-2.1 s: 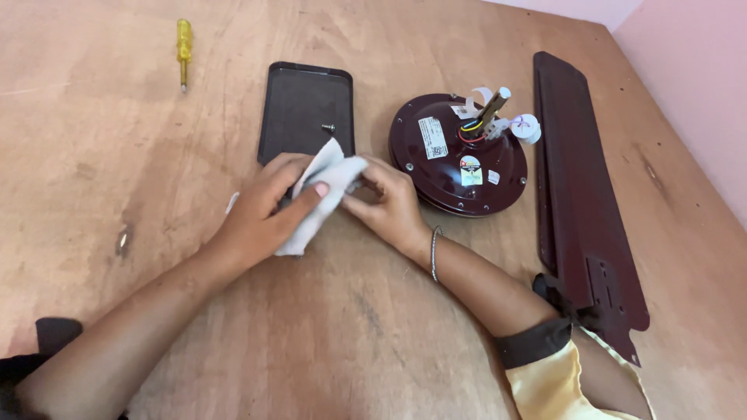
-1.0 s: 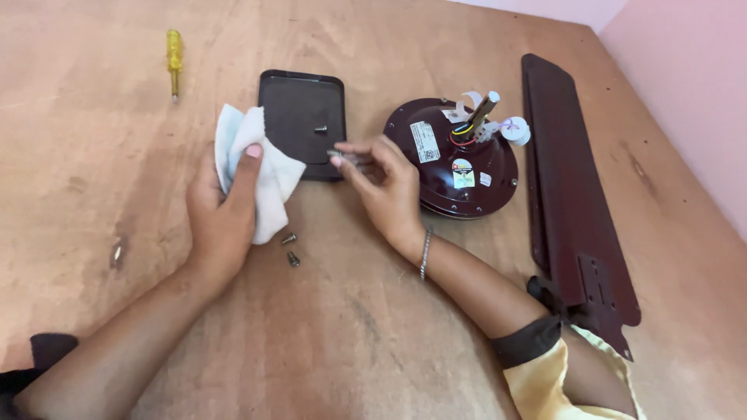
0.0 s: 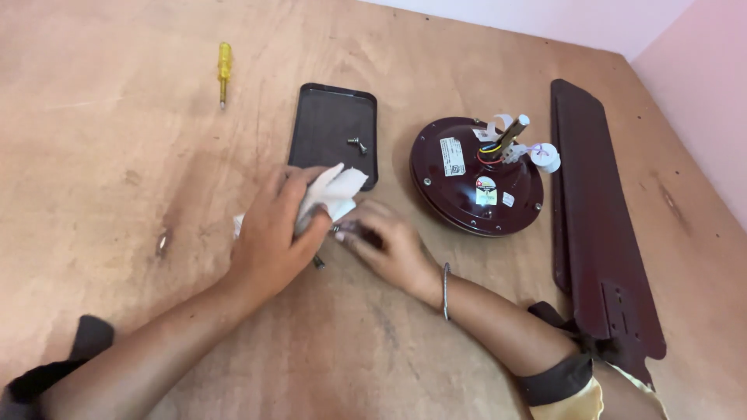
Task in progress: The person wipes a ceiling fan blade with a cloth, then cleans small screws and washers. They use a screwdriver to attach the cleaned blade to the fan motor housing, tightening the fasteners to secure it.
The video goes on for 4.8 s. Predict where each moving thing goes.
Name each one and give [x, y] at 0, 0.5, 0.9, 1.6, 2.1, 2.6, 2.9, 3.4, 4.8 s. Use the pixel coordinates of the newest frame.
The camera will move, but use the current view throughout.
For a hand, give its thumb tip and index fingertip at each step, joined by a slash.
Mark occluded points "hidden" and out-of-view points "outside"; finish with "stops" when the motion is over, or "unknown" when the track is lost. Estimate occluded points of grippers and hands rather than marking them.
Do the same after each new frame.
white cloth: [331, 192] [333, 214] [324, 203] [331, 221] [322, 221] [300, 193] [245, 148] [216, 150] [300, 204]
small metal screw: [336, 229] [338, 223] [339, 220] hidden hidden [354, 150] [340, 136] hidden hidden
left hand: [320, 211]/[324, 173] [334, 223]/[320, 210] [329, 207]/[309, 215] [336, 232]/[334, 221] [339, 217]/[319, 196] [287, 176]/[281, 170] [224, 148]/[223, 145] [185, 132]/[194, 133] [315, 201]/[300, 195]
right hand: [344, 238]/[342, 223] [347, 233]/[353, 217] [348, 230]/[349, 216] [341, 239]/[358, 231] [342, 240]/[347, 223] [358, 168]/[365, 139] [324, 200]/[318, 179] [320, 204]/[321, 197] [323, 212]/[326, 193]

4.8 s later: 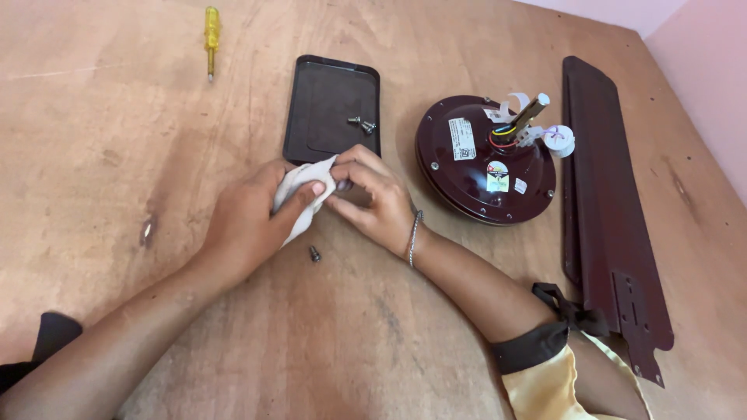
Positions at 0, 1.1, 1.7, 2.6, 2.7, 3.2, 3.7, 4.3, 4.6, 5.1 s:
white cloth: [303, 190] [285, 175] [263, 161] [304, 189] [304, 187] [293, 171] [309, 188] [305, 190] [285, 170] [278, 166]
small metal screw: hidden hidden hidden hidden hidden [321, 179] [330, 179] [342, 178] [349, 177] [292, 122]
left hand: [320, 187]/[303, 180] [267, 144]/[275, 159] [236, 135]/[256, 145] [325, 192]/[304, 188] [323, 191]/[305, 189] [288, 158]/[287, 149] [327, 194]/[315, 174] [317, 182]/[309, 187] [269, 150]/[277, 160] [259, 141]/[268, 167]
right hand: [328, 198]/[332, 178] [356, 149]/[360, 124] [316, 207]/[296, 187] [321, 204]/[333, 184] [319, 204]/[331, 182] [328, 194]/[330, 176] [328, 195]/[343, 162] [322, 202]/[330, 166] [343, 184]/[349, 169] [340, 180]/[341, 163]

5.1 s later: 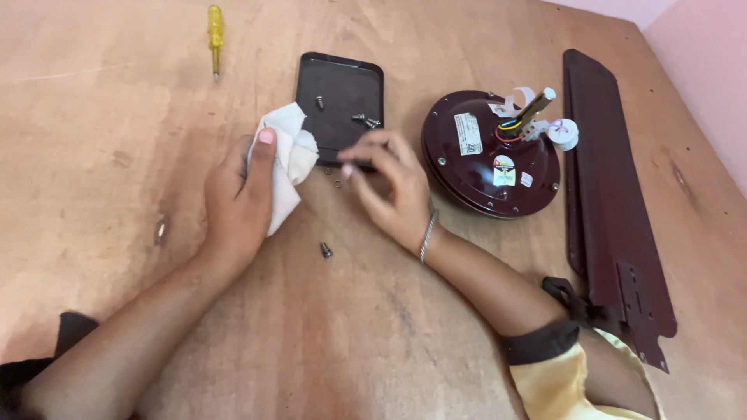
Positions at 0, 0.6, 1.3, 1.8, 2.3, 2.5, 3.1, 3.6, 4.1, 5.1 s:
white cloth: [286, 161] [323, 169] [338, 188] [296, 161] [284, 142] [285, 140] [295, 150] [325, 182] [305, 167] [288, 151]
small metal screw: [326, 250] [340, 209] [344, 212] [352, 169] [359, 128] stops
small metal washer: [338, 183] [338, 183] [338, 183] [338, 183] [338, 183] [338, 183] [332, 197] hidden hidden [321, 135]
left hand: [267, 137]/[276, 162] [318, 174]/[312, 165] [338, 194]/[334, 179] [290, 151]/[292, 158] [283, 147]/[276, 140] [284, 147]/[274, 139] [298, 153]/[286, 146] [332, 198]/[322, 173] [315, 176]/[301, 167] [291, 148]/[280, 142]
right hand: [348, 173]/[348, 156] [341, 223]/[345, 207] [343, 221]/[360, 191] [351, 140]/[359, 127] [336, 199]/[338, 177] [330, 210]/[340, 185] [341, 204]/[350, 196] [350, 187]/[342, 182] [354, 174]/[348, 172] [331, 204]/[330, 192]

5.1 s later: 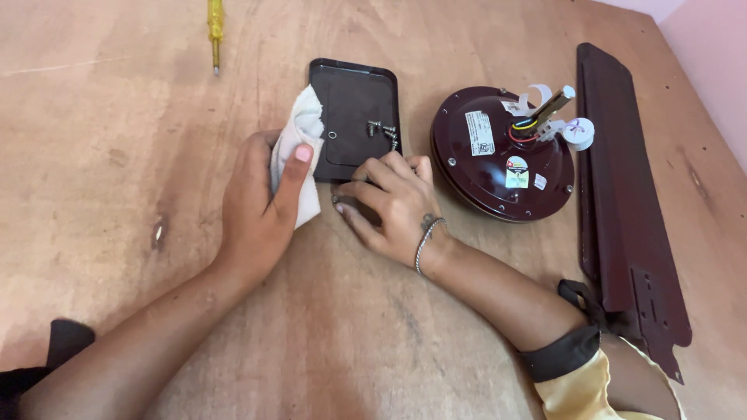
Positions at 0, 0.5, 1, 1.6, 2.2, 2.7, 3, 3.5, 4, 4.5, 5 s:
white cloth: [300, 152] [351, 194] [341, 193] [317, 181] [271, 107] [216, 40] [235, 78] [310, 188] [312, 155] [254, 119] [191, 140]
yellow screwdriver: [216, 30] [216, 30] [216, 30] [216, 30] [216, 30] [220, 4] [260, 47] [345, 177] [310, 176] [326, 155] [339, 194]
small metal washer: [335, 199] hidden hidden hidden [358, 174] stops
left hand: [304, 149]/[292, 141] [333, 180]/[332, 156] [336, 189]/[331, 171] [321, 178]/[308, 160] [260, 105]/[239, 66] [203, 45]/[198, 41] [242, 79]/[216, 80] [318, 169]/[306, 177] [338, 191]/[314, 167] [298, 157]/[268, 139] [311, 194]/[346, 141]
right hand: [342, 207]/[341, 194] [351, 192]/[356, 177] [362, 192]/[358, 180] [374, 157]/[374, 154] [383, 144]/[373, 145] [374, 154]/[369, 156] [356, 176]/[355, 152] [337, 187]/[344, 148] [357, 188]/[345, 155] [355, 180]/[353, 153] [342, 200]/[344, 170]

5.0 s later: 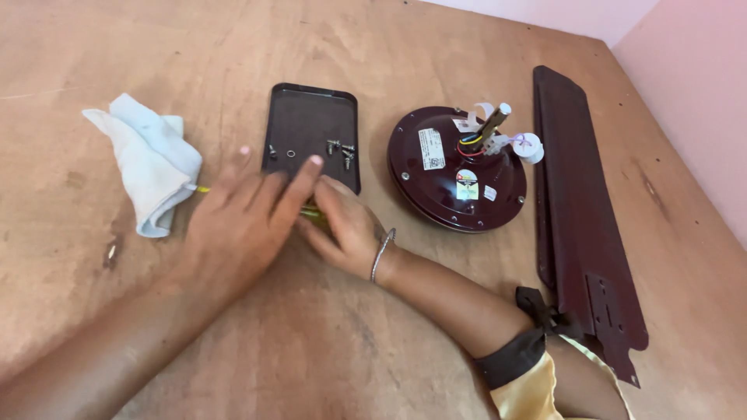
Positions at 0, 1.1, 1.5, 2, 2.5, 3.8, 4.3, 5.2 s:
yellow screwdriver: [298, 208] [293, 179] [324, 151] [331, 161] [340, 157] [357, 161] [323, 133] [358, 214]
black tray: [312, 136] [314, 130] [320, 122] [330, 105] stops
maroon fan motor housing: [456, 168] [469, 168] [473, 161] [479, 163] [486, 160] [498, 161] stops
maroon fan blade: [584, 208] [584, 208] [584, 208] [584, 208] [584, 208] [600, 187] [619, 175] [329, 294]
left hand: [271, 209]/[301, 157] [288, 179]/[298, 147] [327, 160]/[328, 148] [331, 167]/[336, 149] [337, 161]/[333, 150] [350, 160]/[357, 147] [334, 146]/[330, 135] [379, 231]/[355, 214]
right hand: [300, 214]/[300, 185] [406, 233]/[411, 193] [448, 228]/[448, 178] [457, 220]/[448, 181] [498, 222]/[474, 190] [573, 226]/[617, 194] [580, 232]/[635, 165] [431, 348]/[398, 286]

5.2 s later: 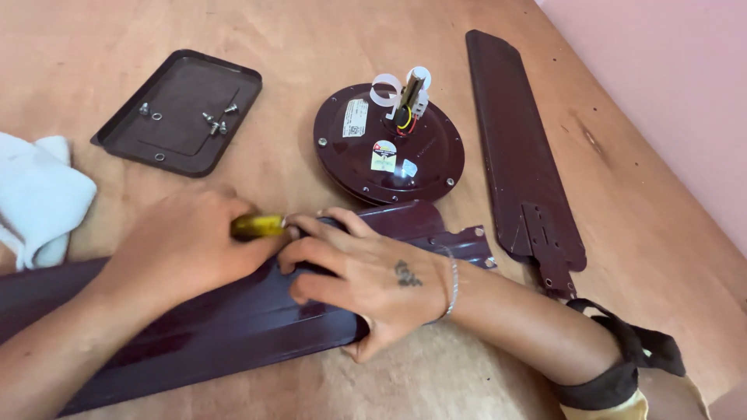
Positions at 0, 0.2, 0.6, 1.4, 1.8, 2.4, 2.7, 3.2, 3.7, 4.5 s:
yellow screwdriver: [252, 226] [208, 224] [133, 252] [67, 263] [102, 171] [157, 114] [257, 177] [249, 185] [264, 189] [264, 182]
maroon fan motor housing: [389, 145] [389, 145] [381, 146] stops
maroon fan blade: [222, 321] [214, 305] [204, 297] [178, 286] [134, 282] [152, 276] [168, 302] [158, 312] [170, 317] [166, 310]
left hand: [280, 240]/[257, 226] [265, 236]/[221, 229] [199, 250]/[150, 274] [133, 256]/[103, 281] [118, 182]/[90, 167] [168, 121]/[161, 98] [298, 193]/[254, 171] [296, 205]/[249, 181] [303, 210]/[247, 186] [303, 208]/[247, 185]
right hand: [350, 355]/[296, 298] [348, 335]/[328, 276] [410, 119]/[425, 79] [393, 169]/[408, 155] [323, 226]/[295, 191] [336, 209]/[319, 183] [334, 204]/[331, 181] [333, 208]/[325, 166] [334, 212]/[328, 181] [331, 207]/[323, 183]

